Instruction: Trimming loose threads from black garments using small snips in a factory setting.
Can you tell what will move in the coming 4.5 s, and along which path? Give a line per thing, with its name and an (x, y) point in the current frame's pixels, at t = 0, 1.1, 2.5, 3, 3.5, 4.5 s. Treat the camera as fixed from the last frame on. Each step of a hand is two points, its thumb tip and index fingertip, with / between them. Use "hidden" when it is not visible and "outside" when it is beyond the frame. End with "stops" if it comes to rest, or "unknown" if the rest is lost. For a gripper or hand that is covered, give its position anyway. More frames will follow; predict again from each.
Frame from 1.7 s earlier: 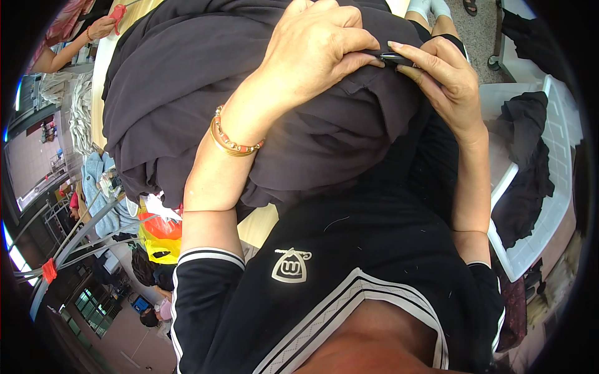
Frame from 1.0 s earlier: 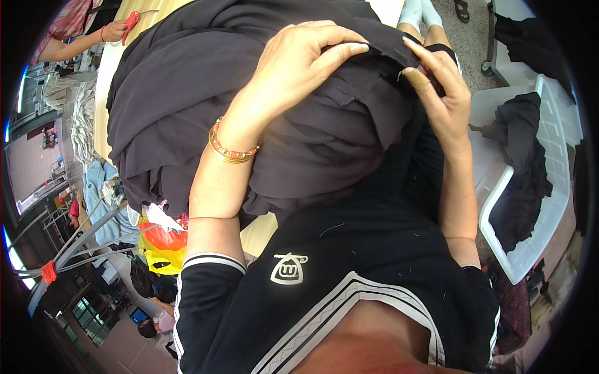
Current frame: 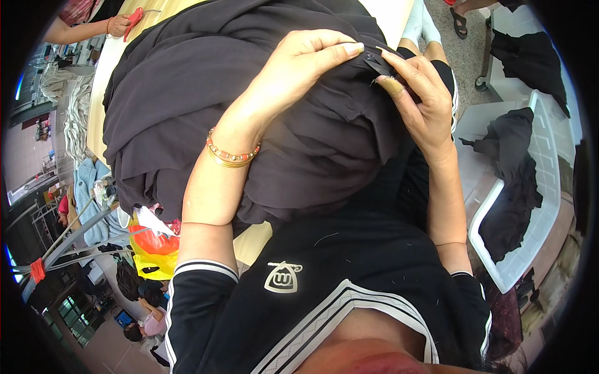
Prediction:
small black thread snips: (384, 69) (370, 40) (367, 41) (464, 110) (434, 116) (430, 116)
black buttoned garment: (253, 98) (128, 128) (263, 242) (302, 1) outside (152, 21)
black buttoned garment: hidden hidden hidden (257, 122) (257, 122) (253, 90)
left hand: (358, 49)/(367, 51) (319, 29)/(324, 28) (316, 30)/(318, 16) unknown
right hand: (380, 82)/(383, 52) (359, 53)/(359, 20) (349, 46)/(349, 25) (448, 105)/(429, 103) (418, 110)/(404, 113) (415, 111)/(406, 111)

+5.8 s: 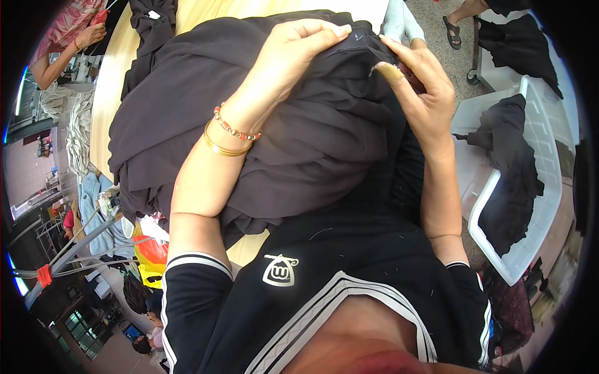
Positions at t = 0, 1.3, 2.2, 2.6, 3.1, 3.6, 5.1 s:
small black thread snips: (391, 59) (384, 58) (363, 46) (358, 47) (360, 47) (421, 99) (457, 132)
black buttoned garment: (262, 112) (253, 116) (238, 117) (240, 121) (239, 120) (253, 109) outside
left hand: (344, 33)/(352, 35) (350, 43)/(360, 48) (326, 31)/(335, 33) (327, 33)/(336, 33) (328, 39)/(336, 38) (308, 35)/(312, 28) unknown
right hand: (382, 68)/(388, 40) (378, 70)/(377, 47) (358, 62)/(362, 32) (353, 61)/(355, 33) (358, 58)/(358, 34) (417, 89)/(421, 74) (436, 116)/(423, 114)

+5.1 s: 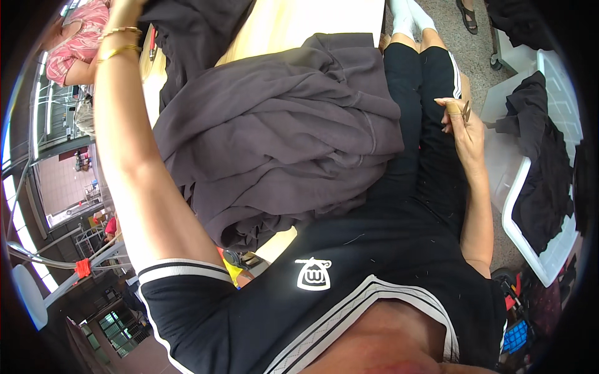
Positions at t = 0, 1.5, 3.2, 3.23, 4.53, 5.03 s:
small black thread snips: (466, 112) (450, 103) (365, 66) (366, 65) (369, 80) (342, 73)
black buttoned garment: (197, 33) (170, 77) stops
black buttoned garment: (285, 126) (266, 108) (269, 125) (268, 125) (252, 150) (258, 149)
left hand: outside (218, 69)/(181, 36) (309, 61)/(306, 65) (313, 62)/(310, 66) (280, 62)/(299, 54) (292, 63)/(313, 60)
right hand: (441, 100)/(428, 100) (428, 101)/(405, 90) (354, 78)/(349, 48) (347, 73)/(341, 42) (342, 97)/(339, 75) (344, 87)/(333, 58)

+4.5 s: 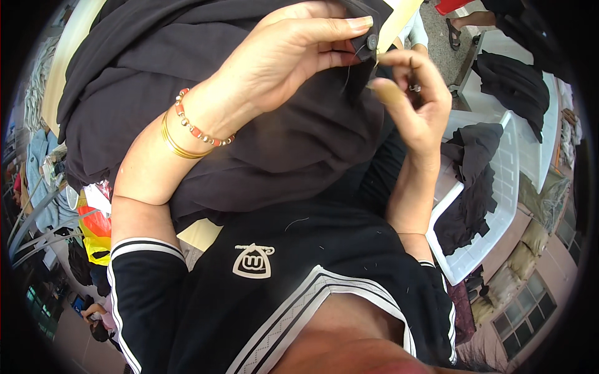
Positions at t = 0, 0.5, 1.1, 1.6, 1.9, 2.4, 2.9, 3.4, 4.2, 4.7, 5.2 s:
small black thread snips: (412, 86) (392, 64) (378, 64) (378, 63) (378, 58) (405, 71) (424, 73) (413, 67) (389, 53) (385, 54) (387, 59)
black buttoned garment: (225, 93) (234, 96) (241, 92) (242, 85) (240, 81) (247, 74) (244, 76) (237, 80) (232, 84) (232, 87) (233, 91)
left hand: (352, 12)/(366, 19) (359, 22)/(375, 33) (354, 30)/(350, 45) (360, 34)/(351, 44) (357, 27)/(357, 40) (353, 52)/(332, 66) (350, 52)/(383, 40) (358, 49)/(365, 38) (353, 50)/(362, 39) (352, 54)/(360, 44) (360, 59)/(368, 45)
right hand: (372, 84)/(383, 62) (382, 76)/(395, 46) (381, 82)/(387, 48) (373, 77)/(381, 45) (372, 72)/(381, 46) (380, 63)/(382, 52) (390, 63)/(390, 55) (393, 72)/(403, 44) (387, 65)/(402, 42) (386, 71)/(397, 49) (388, 76)/(400, 52)

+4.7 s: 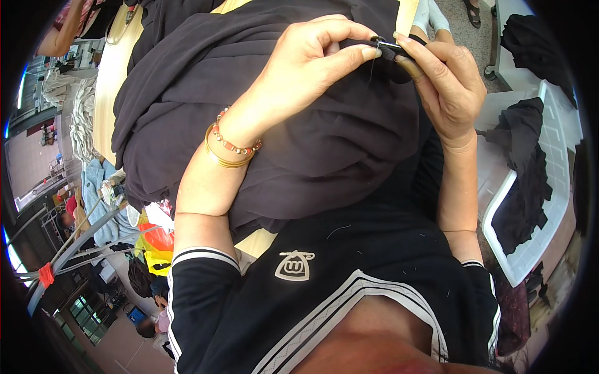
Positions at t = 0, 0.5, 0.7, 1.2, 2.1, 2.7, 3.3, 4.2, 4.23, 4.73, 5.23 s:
small black thread snips: (396, 48) (399, 53) (399, 53) (397, 54) (399, 50) (381, 49) (382, 42) (418, 33) (414, 31) (360, 30) (402, 46)
black buttoned garment: (267, 108) (267, 111) (268, 113) (269, 115) (271, 106) (264, 100) (263, 96) (257, 90) (256, 91) (257, 89) (270, 92)
left hand: (365, 56)/(371, 44) (373, 59)/(377, 44) (372, 59)/(376, 44) (371, 60)/(376, 44) (360, 44)/(363, 50) (355, 32)/(358, 44) (351, 28)/(363, 29) (334, 16)/(344, 19) (333, 16)/(344, 18) (331, 15)/(341, 19) (331, 34)/(341, 20)
right hand: (403, 64)/(403, 40) (407, 69)/(407, 42) (407, 69)/(405, 42) (407, 69)/(403, 43) (396, 64)/(403, 33) (384, 64)/(380, 31) (381, 60)/(383, 30) (397, 31)/(400, 21) (395, 32)/(398, 16) (359, 42)/(355, 17) (386, 52)/(385, 35)

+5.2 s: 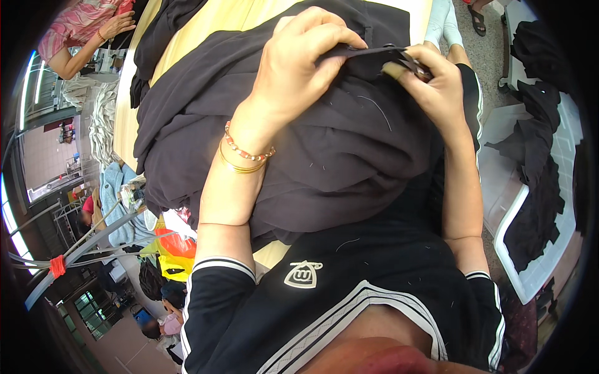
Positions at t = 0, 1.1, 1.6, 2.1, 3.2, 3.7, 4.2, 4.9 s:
small black thread snips: (413, 65) (391, 151) hidden hidden (441, 227) (419, 128) (372, 106) (374, 106)
black buttoned garment: (285, 117) hidden (194, 46) stops
black buttoned garment: hidden (287, 137) (314, 143) (316, 100) (343, 138) (292, 161) (284, 164) (284, 163)
right hand: (398, 71)/(396, 55) (384, 158)/(377, 123) (422, 130)/(422, 120) (528, 96)/(522, 85) (424, 240)/(427, 229) (398, 138)/(400, 108) (365, 118)/(366, 90) (369, 120)/(369, 94)

